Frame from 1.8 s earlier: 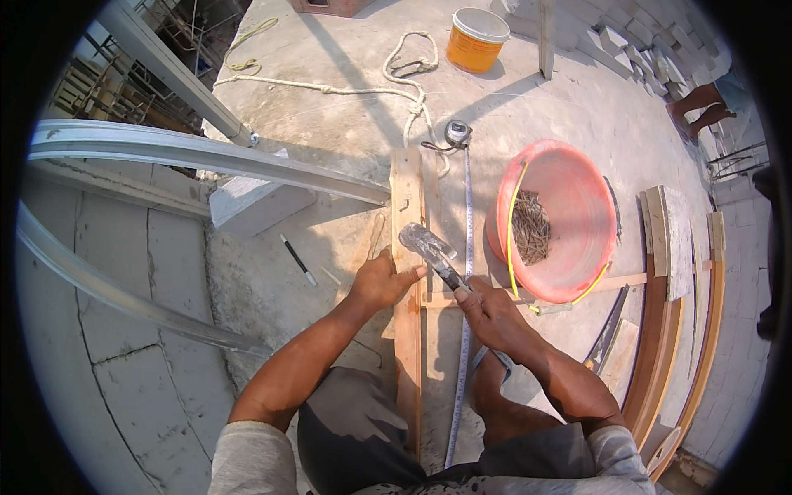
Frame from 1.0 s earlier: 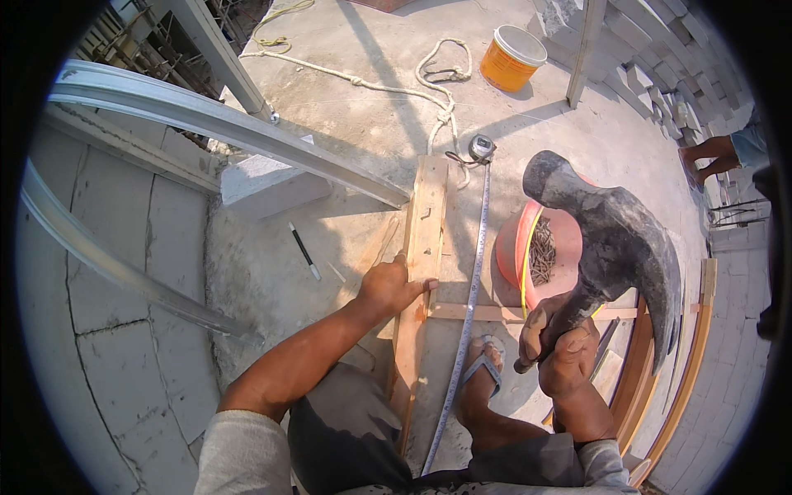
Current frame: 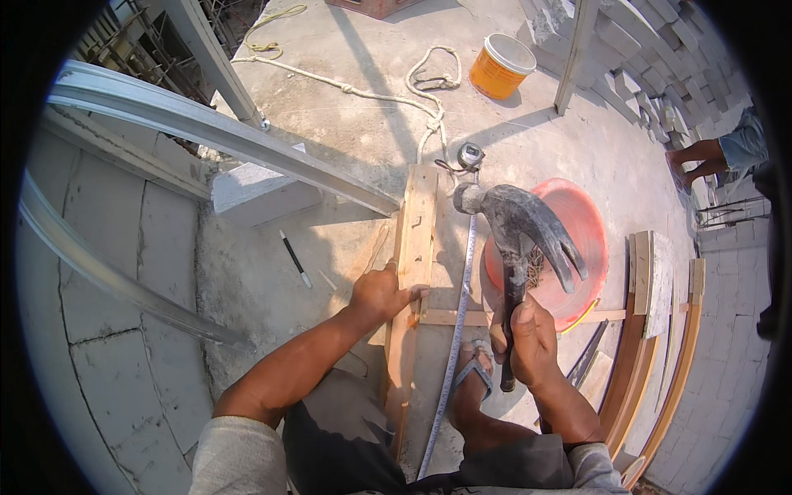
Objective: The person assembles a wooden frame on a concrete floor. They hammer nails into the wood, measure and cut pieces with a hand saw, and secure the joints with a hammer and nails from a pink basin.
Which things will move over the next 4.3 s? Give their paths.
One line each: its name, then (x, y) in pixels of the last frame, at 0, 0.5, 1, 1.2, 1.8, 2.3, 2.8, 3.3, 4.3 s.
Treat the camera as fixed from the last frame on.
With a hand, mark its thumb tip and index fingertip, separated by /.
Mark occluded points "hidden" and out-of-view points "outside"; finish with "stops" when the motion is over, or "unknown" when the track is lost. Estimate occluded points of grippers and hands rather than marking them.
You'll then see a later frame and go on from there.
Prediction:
claw hammer: (517, 251) (532, 249) (565, 252) (542, 288) (440, 293) (430, 292) (463, 274) (455, 283) (515, 376)
left hand: (427, 294)/(390, 272) (426, 296)/(389, 275) (423, 302)/(389, 274) (423, 298)/(390, 268) (426, 297)/(391, 275) (418, 294)/(392, 270) (425, 295)/(388, 274) (421, 296)/(383, 270) (413, 242)/(382, 223)
right hand: (527, 316)/(501, 330) (531, 302)/(501, 308) (553, 317)/(519, 321) (498, 326)/(490, 316) (454, 314)/(464, 316) (449, 318)/(460, 320) (463, 311)/(463, 313) (459, 305)/(464, 306) (511, 395)/(519, 398)

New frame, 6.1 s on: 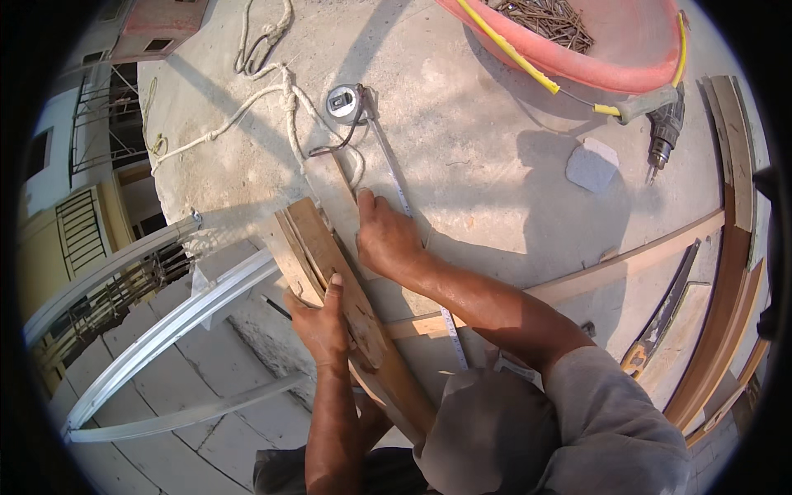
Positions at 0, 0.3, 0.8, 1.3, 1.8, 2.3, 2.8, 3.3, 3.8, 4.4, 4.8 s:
hand saw with orange handle: (660, 316) (660, 316) (660, 316) (660, 316) (660, 316) (660, 316) (660, 316) (654, 298) (652, 299) (608, 293) (228, 260)
short wooden slat: (259, 376) (259, 376) (259, 376) (325, 296) (262, 335) (292, 304) (406, 232) (385, 232) (187, 330) (178, 373) (175, 386)
thin plywood offcut: (339, 204) (385, 235) (526, 203) (537, 202) stops
left hand: (337, 275)/(308, 279) (329, 267)/(285, 267) (477, 341)/(450, 243) (338, 304)/(317, 306) (290, 318)/(284, 308) (333, 321)/(324, 286) (377, 232)/(362, 205) (351, 237)/(344, 222) (168, 298)/(167, 264) (177, 334)/(174, 319) (189, 326)/(181, 318)
right hand: (363, 235)/(364, 203) (416, 249)/(413, 241) (501, 267)/(483, 251) (569, 193)/(569, 183) (464, 258)/(462, 240) (392, 344)/(393, 303) (566, 319)/(581, 303) (617, 353)/(637, 357) (633, 353)/(641, 352) (624, 394)/(627, 378) (360, 424)/(338, 329)

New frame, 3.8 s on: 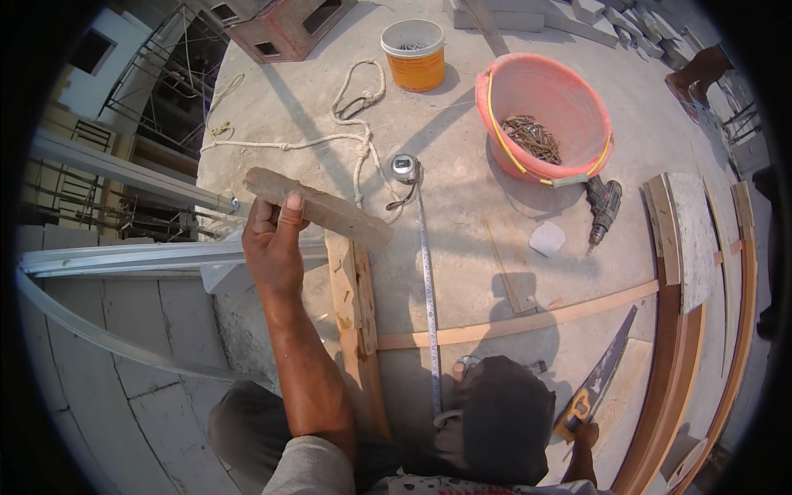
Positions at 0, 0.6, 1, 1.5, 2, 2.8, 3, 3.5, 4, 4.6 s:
hand saw with orange handle: (599, 377) (552, 348) (309, 224) (292, 272) (316, 115) (338, 271) (333, 268) (265, 260) (278, 259) (290, 264)
short wooden slat: (317, 208) (265, 242) (263, 241) (272, 248) (263, 246) (258, 244) (255, 248) (262, 253) stops
left hand: (292, 195)/(289, 182) (253, 234)/(250, 227) (263, 236)/(255, 230) (275, 245)/(266, 238) (265, 243)/(256, 234) (256, 238)/(252, 232) (254, 241)/(251, 239) (265, 249)/(258, 242) (267, 250)/(261, 242) (271, 254)/(264, 247)
right hand: (581, 425)/(590, 423) (577, 423)/(578, 409) (417, 294)/(417, 239) (397, 309)/(392, 271) (435, 300)/(417, 214) (431, 318)/(422, 286) (437, 305)/(428, 283) (396, 308)/(382, 267) (404, 302)/(399, 282) (415, 308)/(405, 276)

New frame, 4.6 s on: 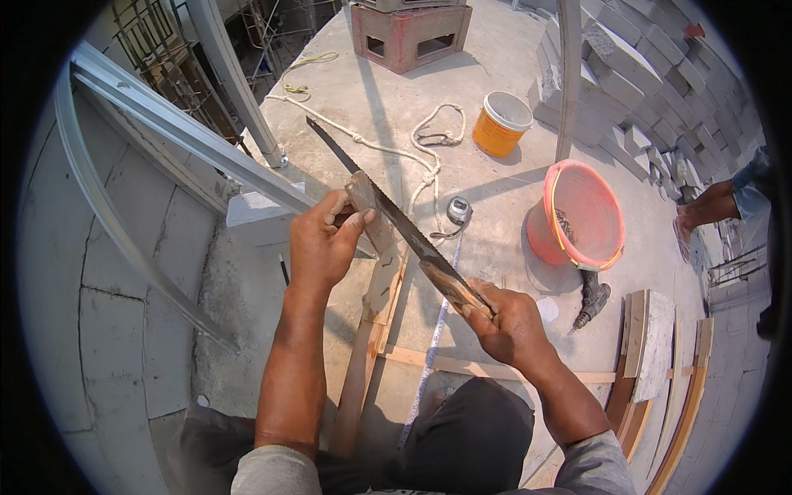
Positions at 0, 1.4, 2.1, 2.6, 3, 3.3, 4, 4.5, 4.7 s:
hand saw with orange handle: (408, 233) (451, 240) (441, 201) (411, 249) (420, 241) (409, 249) (529, 151) (423, 229) (424, 218)
short wooden slat: (371, 213) (350, 210) (365, 206) (365, 208) (357, 209) (358, 207) (356, 207) (348, 209) (347, 211)
left hand: (365, 218)/(361, 209) (346, 204)/(340, 201) (360, 204)/(353, 201) (361, 205)/(354, 200) (354, 202)/(348, 199) (354, 202)/(349, 197) (351, 202)/(345, 198) (342, 204)/(336, 200) (338, 207)/(332, 205)
right hand: (470, 316)/(468, 288) (502, 334)/(494, 247) (530, 308)/(532, 249) (467, 325)/(464, 289) (497, 297)/(480, 276) (455, 310)/(453, 292) (544, 306)/(538, 261) (496, 302)/(487, 280) (471, 309)/(475, 276)

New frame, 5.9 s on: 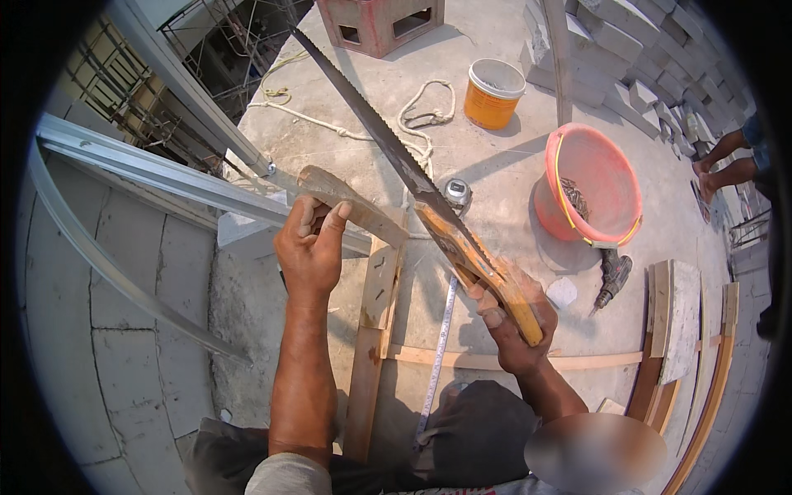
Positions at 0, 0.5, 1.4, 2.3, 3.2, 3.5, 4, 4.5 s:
hand saw with orange handle: (418, 186) (412, 219) (541, 305) (548, 316) stops
short wooden slat: (354, 205) (344, 221) (328, 236) (422, 226) (425, 283) (397, 271) (398, 271) (383, 278)
left hand: (344, 206)/(336, 204) (326, 223)/(318, 210) (274, 236)/(274, 229) (410, 221)/(399, 208) (397, 217)/(386, 204) (406, 213)/(381, 215) (407, 235)/(388, 234) (386, 236)/(372, 226)
right hand: (480, 317)/(487, 270) (478, 319)/(483, 276) (582, 362)/(577, 353) (458, 296)/(445, 297) (423, 292)/(432, 280) (390, 284)/(406, 272) (394, 288)/(414, 266) (382, 316)/(383, 300)

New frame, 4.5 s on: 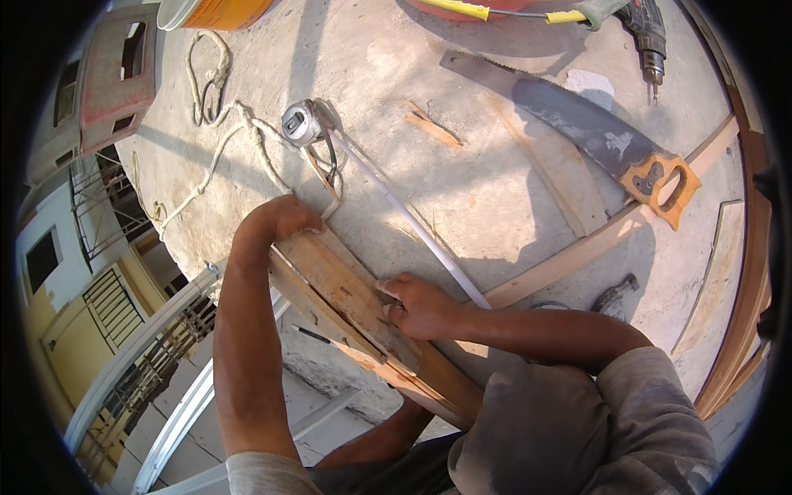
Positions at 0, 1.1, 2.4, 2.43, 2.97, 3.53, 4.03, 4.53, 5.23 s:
knotted white rope: (249, 125) (249, 125) (249, 125) (249, 125) (249, 125) (243, 135) (232, 131) stops
left hand: (318, 229)/(304, 224) (312, 224)/(294, 220) (291, 205)/(289, 223) (291, 205)/(289, 223) (275, 195)/(279, 222) (273, 170)/(279, 188) (281, 208)/(290, 229) (283, 215)/(289, 227) (287, 221)/(289, 230)
right hand: (389, 312)/(380, 286) (380, 311)/(374, 287) (373, 308)/(365, 291) (373, 308)/(365, 290) (366, 307)/(363, 277) (376, 312)/(368, 277) (369, 314)/(373, 282) (364, 313)/(369, 279) (364, 312)/(367, 277)

